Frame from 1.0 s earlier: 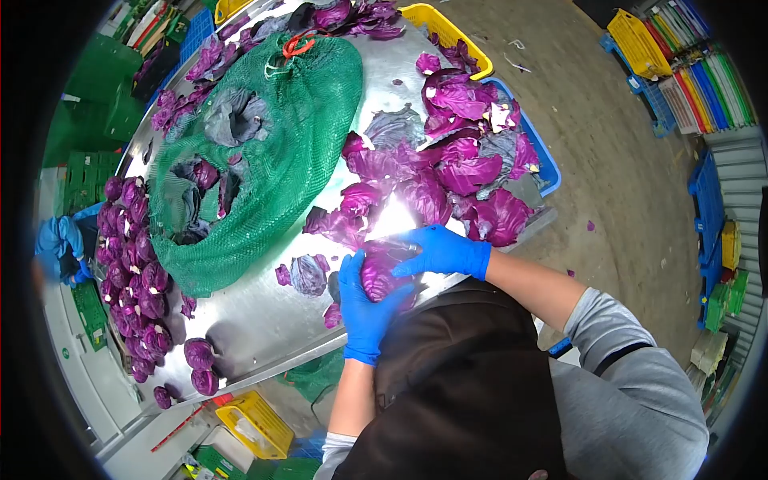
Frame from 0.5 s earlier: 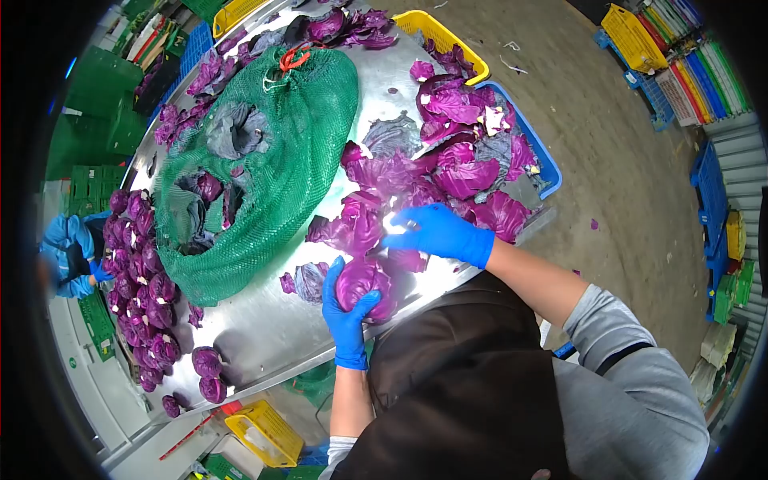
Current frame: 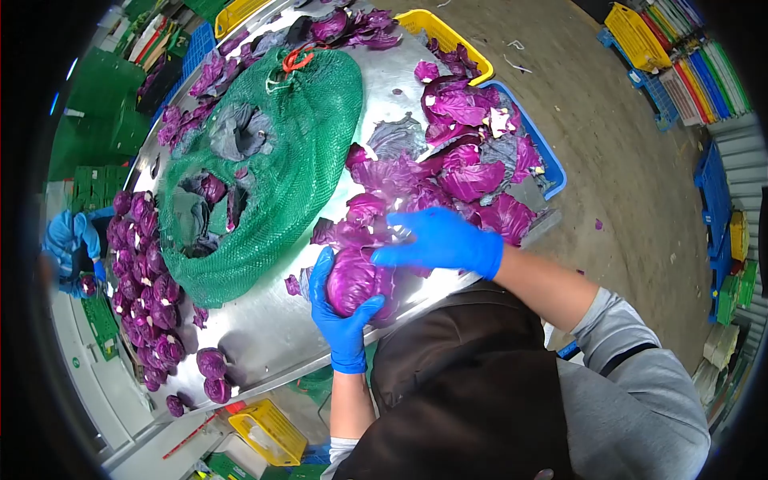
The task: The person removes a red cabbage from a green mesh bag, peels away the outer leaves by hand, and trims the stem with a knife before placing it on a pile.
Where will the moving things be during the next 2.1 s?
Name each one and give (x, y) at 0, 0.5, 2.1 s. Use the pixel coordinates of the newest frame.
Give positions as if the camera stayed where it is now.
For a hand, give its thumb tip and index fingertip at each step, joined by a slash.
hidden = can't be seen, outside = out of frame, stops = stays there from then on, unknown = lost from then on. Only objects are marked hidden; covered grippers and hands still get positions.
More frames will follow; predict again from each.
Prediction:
knife: (386, 232) (416, 200) (387, 250)
left hand: (381, 299)/(330, 257) (345, 293)/(314, 257) (345, 270)/(363, 254)
right hand: (387, 248)/(404, 239) (429, 225)/(426, 197) (367, 274)/(350, 249)

